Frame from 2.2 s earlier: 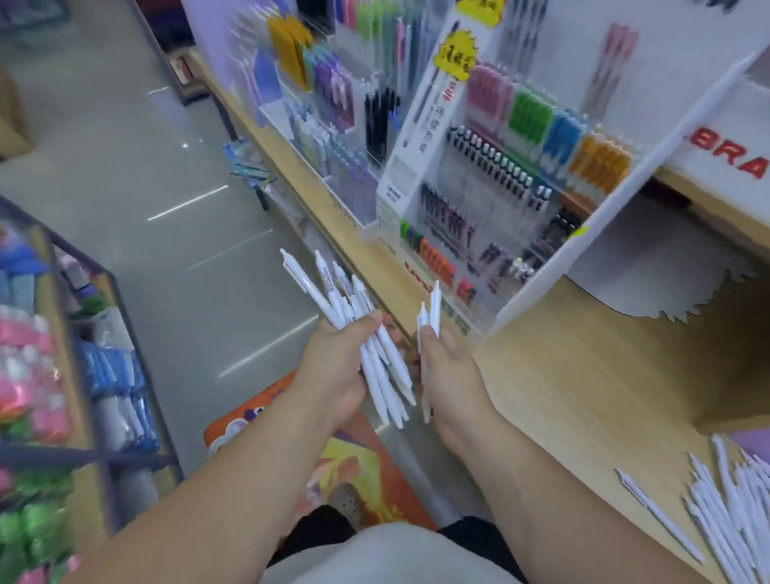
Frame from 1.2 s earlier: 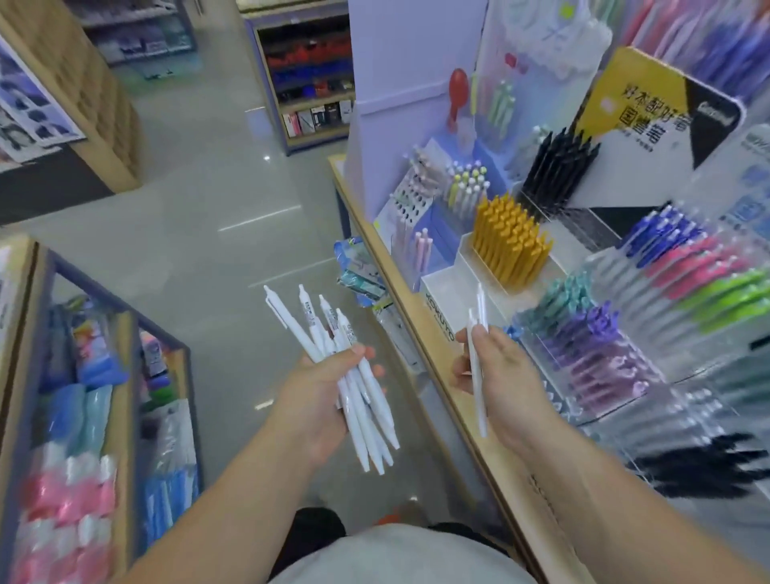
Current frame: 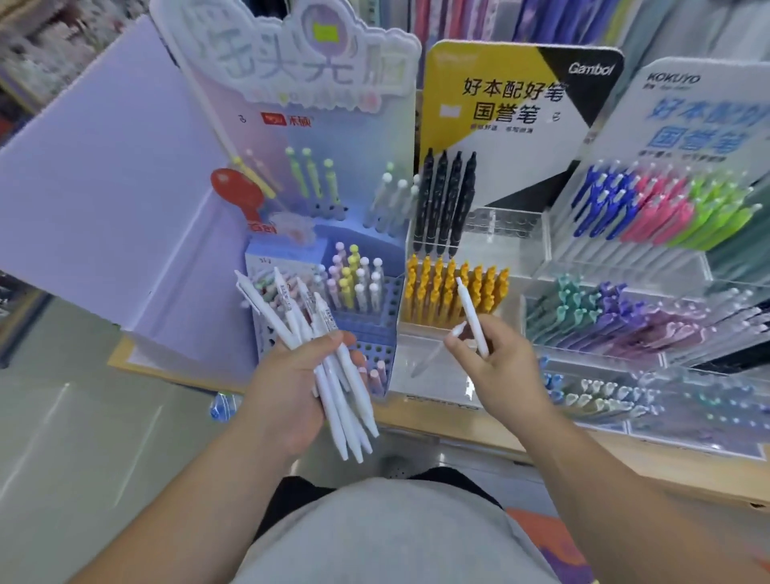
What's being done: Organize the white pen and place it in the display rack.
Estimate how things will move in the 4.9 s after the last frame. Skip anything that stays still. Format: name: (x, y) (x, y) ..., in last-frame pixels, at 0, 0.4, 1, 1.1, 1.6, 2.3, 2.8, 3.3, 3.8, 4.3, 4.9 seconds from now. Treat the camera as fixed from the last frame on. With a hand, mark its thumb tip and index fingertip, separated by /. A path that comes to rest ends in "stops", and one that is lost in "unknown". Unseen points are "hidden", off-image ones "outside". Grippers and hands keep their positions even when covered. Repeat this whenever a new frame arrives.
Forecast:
bunch of white pens: (319, 361) (322, 343) (299, 337) (298, 338) (309, 339) (303, 349) (299, 348) (314, 352) (339, 356) (334, 350) (323, 349)
white pen: (438, 350) hidden hidden hidden hidden (403, 343) stops
white pen: (473, 319) (452, 325) (410, 332) (409, 332) (424, 333) (413, 354) (406, 358) (400, 356) hidden hidden hidden
white pen: hidden hidden hidden hidden hidden hidden hidden hidden (363, 367) (394, 341) (408, 359)
left hand: (342, 334)/(352, 342) (347, 322)/(360, 328) (325, 316)/(338, 323) (325, 317)/(337, 323) (335, 318)/(345, 323) (331, 329)/(342, 333) (324, 330)/(333, 329) (339, 340)/(354, 339) (371, 351)/(381, 333) (362, 347)/(369, 333) (348, 340)/(351, 321)
right hand: (451, 337)/(455, 339) (436, 339)/(438, 336) (404, 345)/(402, 334) (403, 347)/(403, 333) (427, 345)/(422, 348) (408, 354)/(417, 354) (401, 365)/(405, 361) (407, 357)/(410, 352) (361, 315)/(375, 329) (417, 296)/(409, 301) (416, 357)/(418, 340)

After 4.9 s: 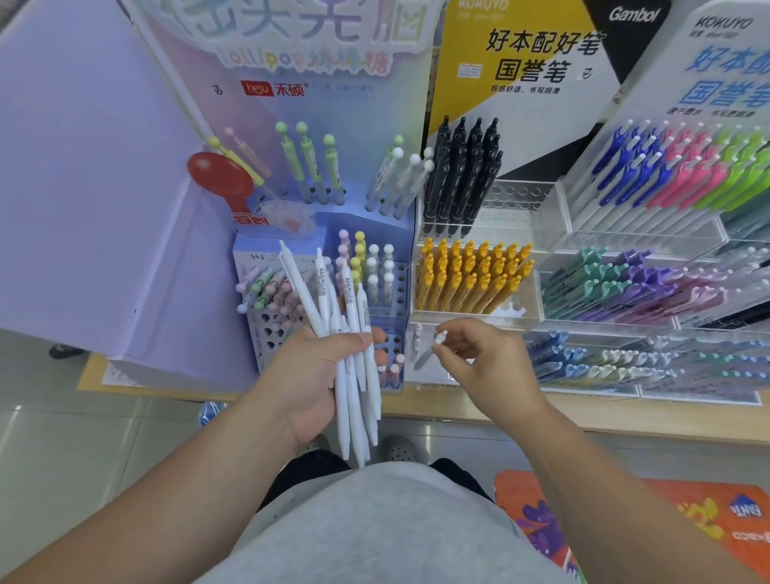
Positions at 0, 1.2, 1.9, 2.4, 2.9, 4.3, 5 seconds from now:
bunch of white pens: (344, 352) (344, 356) (354, 357) (383, 352) (371, 347) (352, 356) (372, 361)
white pen: hidden hidden hidden (416, 370) (464, 334) (436, 332) hidden
left hand: (372, 339)/(370, 318) (372, 342)/(374, 331) (381, 350)/(389, 339) (421, 355)/(427, 327) (407, 342)/(403, 315) (388, 351)/(386, 337) (414, 369)/(413, 337)
right hand: (438, 347)/(438, 329) (424, 366)/(416, 349) (420, 361)/(422, 342) (425, 319)/(425, 322) (484, 293)/(480, 282) (438, 337)/(439, 324) (431, 302)/(429, 306)

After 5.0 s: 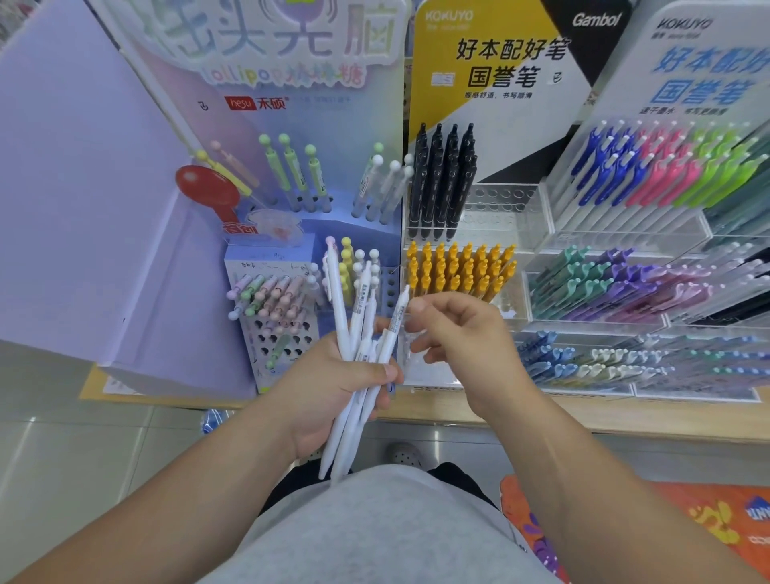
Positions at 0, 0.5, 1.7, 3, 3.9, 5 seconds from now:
bunch of white pens: (356, 364) (374, 360) (347, 355) (376, 373) (334, 368) (332, 373)
white pen: (387, 349) (410, 352) (439, 334) hidden hidden hidden
white pen: hidden hidden hidden (383, 312) (438, 324) (419, 360)
left hand: (397, 371)/(398, 340) (420, 375)/(420, 347) (388, 353)/(388, 330) (420, 388)/(425, 371) (369, 344)/(371, 320) (369, 352)/(371, 327)
right hand: (414, 304)/(413, 309) (420, 311)/(431, 311) (446, 329)/(447, 314) (396, 283)/(406, 267) (453, 315)/(456, 297) (420, 359)/(419, 338)

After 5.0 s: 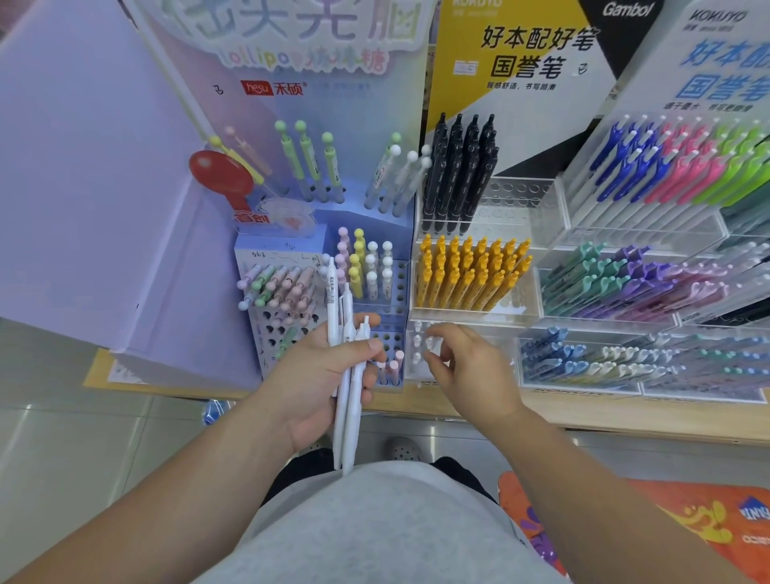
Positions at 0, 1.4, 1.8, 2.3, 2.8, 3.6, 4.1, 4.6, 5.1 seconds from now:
bunch of white pens: (345, 365) (384, 357) (369, 353) (359, 351) (365, 353) (362, 357) stops
white pen: hidden (406, 372) (489, 323) (445, 344) (442, 343) (442, 328) stops
white pen: hidden hidden hidden hidden hidden (470, 329) (437, 353) (433, 358) (438, 344)
left hand: (382, 345)/(384, 319) (418, 350)/(416, 323) (396, 336)/(399, 317) (390, 337)/(392, 325) (392, 339)/(396, 340) (397, 339)/(395, 344) (381, 329)/(385, 331) (382, 332)/(385, 332) (380, 337)/(390, 339)
right hand: (430, 353)/(429, 332) (423, 330)/(429, 331) (507, 305)/(520, 297) (453, 346)/(455, 333) (442, 352)/(443, 335) (504, 301)/(506, 301) (448, 350)/(448, 337) (432, 369)/(432, 352) (431, 362)/(431, 346)

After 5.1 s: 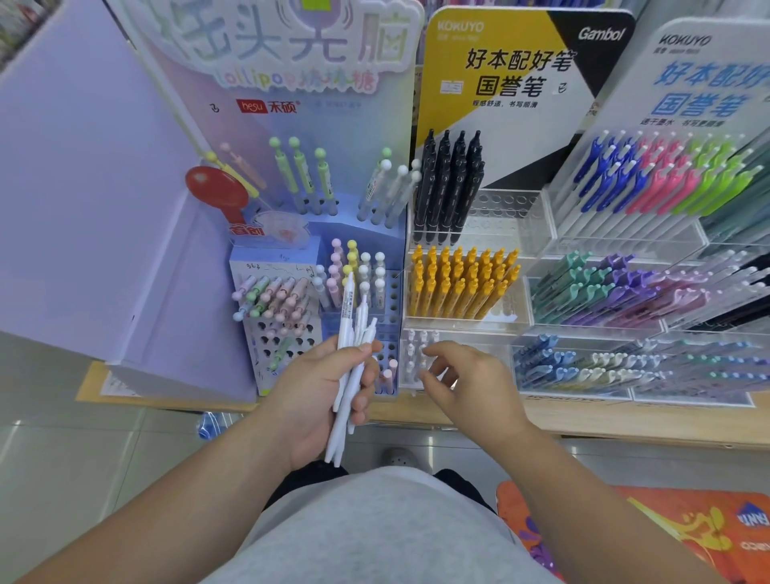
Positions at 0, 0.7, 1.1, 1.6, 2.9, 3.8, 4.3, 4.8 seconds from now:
bunch of white pens: (350, 366) (383, 359) (355, 361) (352, 363) (391, 362) (379, 363) stops
white pen: hidden (407, 381) (481, 347) (438, 371) hidden (435, 368) stops
white pen: hidden hidden hidden hidden (437, 351) (466, 331) (454, 327) (446, 337)
left hand: (373, 346)/(383, 348) (417, 342)/(419, 349) (371, 337)/(389, 335) (371, 350)/(387, 334) (432, 357)/(423, 357) (391, 334)/(418, 349) (385, 335)/(412, 344) (381, 337)/(413, 348)
right hand: (425, 371)/(424, 354) (433, 338)/(436, 348) (504, 331)/(504, 328) (444, 377)/(444, 361) (456, 325)/(453, 336) (475, 326)/(478, 312) (455, 332)/(457, 318) (447, 343)/(446, 327)

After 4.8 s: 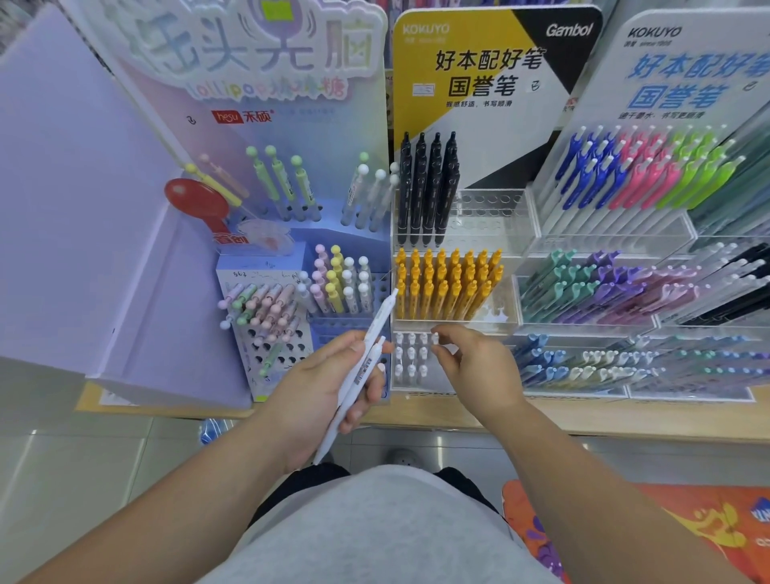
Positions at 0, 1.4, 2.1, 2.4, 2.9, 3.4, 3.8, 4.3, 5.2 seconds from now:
white pen: hidden (451, 347) (434, 354) stops
white pen: hidden (351, 392) (349, 387) (363, 384) (428, 376) (460, 361) (443, 357) (441, 366) (436, 369)
left hand: (362, 342)/(394, 352) (372, 353)/(376, 359) (361, 353)/(373, 362) (376, 365)/(382, 370) (435, 355)/(452, 366) (402, 366)/(405, 335) (403, 357)/(410, 340) (404, 358)/(410, 340) (400, 352)/(400, 340)
right hand: (436, 345)/(435, 329) (458, 338)/(464, 331) (431, 360)/(436, 346) (435, 357)/(436, 343) (449, 352)/(450, 332) (469, 358)/(469, 341) (441, 361)/(442, 345) (443, 372)/(443, 354) (431, 381)/(441, 360)

